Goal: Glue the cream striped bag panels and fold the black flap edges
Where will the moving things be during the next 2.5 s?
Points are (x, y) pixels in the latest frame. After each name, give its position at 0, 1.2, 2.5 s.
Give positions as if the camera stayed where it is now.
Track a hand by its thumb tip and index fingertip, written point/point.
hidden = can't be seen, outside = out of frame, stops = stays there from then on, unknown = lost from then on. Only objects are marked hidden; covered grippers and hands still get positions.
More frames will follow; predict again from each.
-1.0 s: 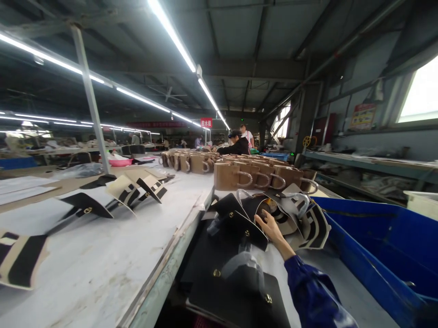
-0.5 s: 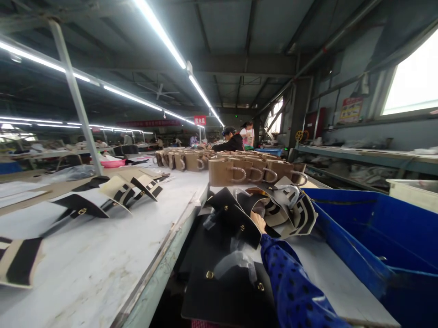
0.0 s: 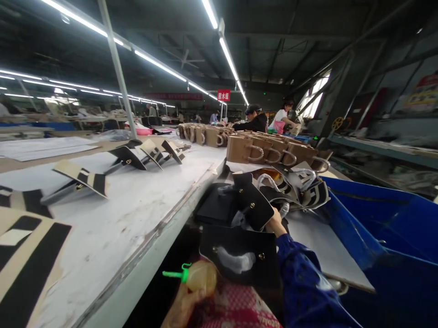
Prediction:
cream striped bag panel with black front: (238, 256) (238, 256) (215, 301)
cream striped bag panel with black front: (253, 200) (250, 216) (250, 216)
right hand: (259, 208)/(261, 206) (256, 274)/(236, 280) (255, 276)/(239, 280)

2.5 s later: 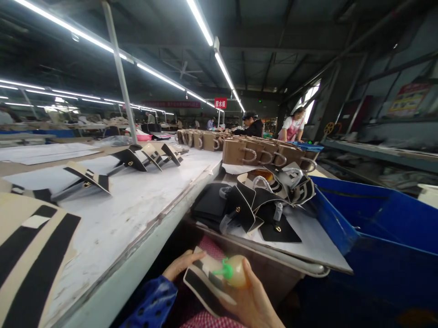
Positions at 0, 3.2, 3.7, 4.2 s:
cream striped bag panel with black front: (209, 284) (206, 272) (212, 269) (208, 255)
left hand: (203, 249)/(201, 257) (201, 265)/(210, 244) (194, 266)/(198, 247) (187, 264)/(192, 251)

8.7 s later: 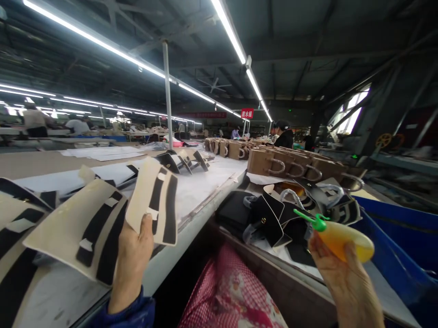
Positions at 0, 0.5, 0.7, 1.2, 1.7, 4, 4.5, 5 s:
yellow glue bottle with green nozzle: (342, 241) (325, 239) (308, 224) (296, 238) (313, 243) hidden (289, 249) (278, 270)
cream striped bag panel with black front: (266, 221) (266, 221) (266, 221) (262, 216) (270, 216) (266, 264) (259, 260) (265, 253)
left hand: (149, 211)/(146, 201) (201, 228)/(198, 210) (249, 220)/(241, 208) (254, 209)/(248, 205) (263, 215)/(259, 212) (245, 267)/(246, 246) (236, 261)/(236, 252) (236, 263)/(236, 253)
right hand: (345, 236)/(335, 230) (331, 234)/(320, 227) (316, 223)/(306, 217) (304, 237)/(291, 229) (321, 244)/(307, 233) unknown

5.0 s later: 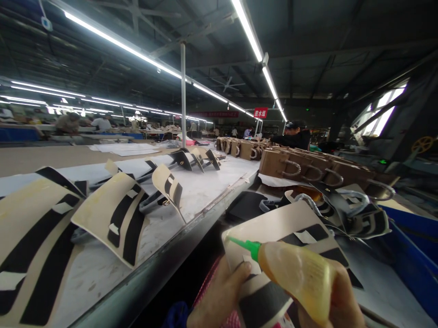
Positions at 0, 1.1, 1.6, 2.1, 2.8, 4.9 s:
yellow glue bottle with green nozzle: (296, 273) (313, 245) (311, 251) (312, 246) (322, 254) (337, 251)
cream striped bag panel with black front: (281, 255) (264, 262) (260, 265) stops
left hand: (250, 262)/(249, 253) (239, 260)/(237, 254) (232, 268)/(229, 259) (227, 265)/(225, 261) (225, 266)/(225, 263) (221, 274)/(218, 270)
right hand: (296, 275)/(302, 258) (297, 248)/(319, 247) (298, 254)/(314, 253) (305, 249)/(320, 246) (310, 247)/(336, 251) (319, 253)/(345, 256)

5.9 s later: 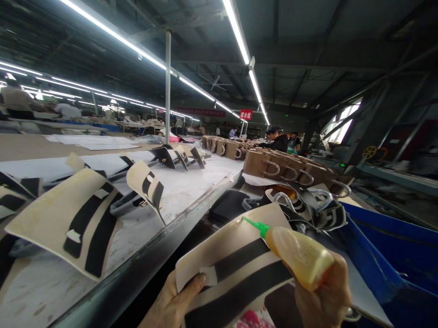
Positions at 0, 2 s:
yellow glue bottle with green nozzle: (298, 255) (322, 244)
cream striped bag panel with black front: (236, 266) (190, 181)
left hand: (201, 283)/(198, 275) (191, 182)/(185, 176)
right hand: (289, 252)/(308, 252) (325, 239)/(317, 236)

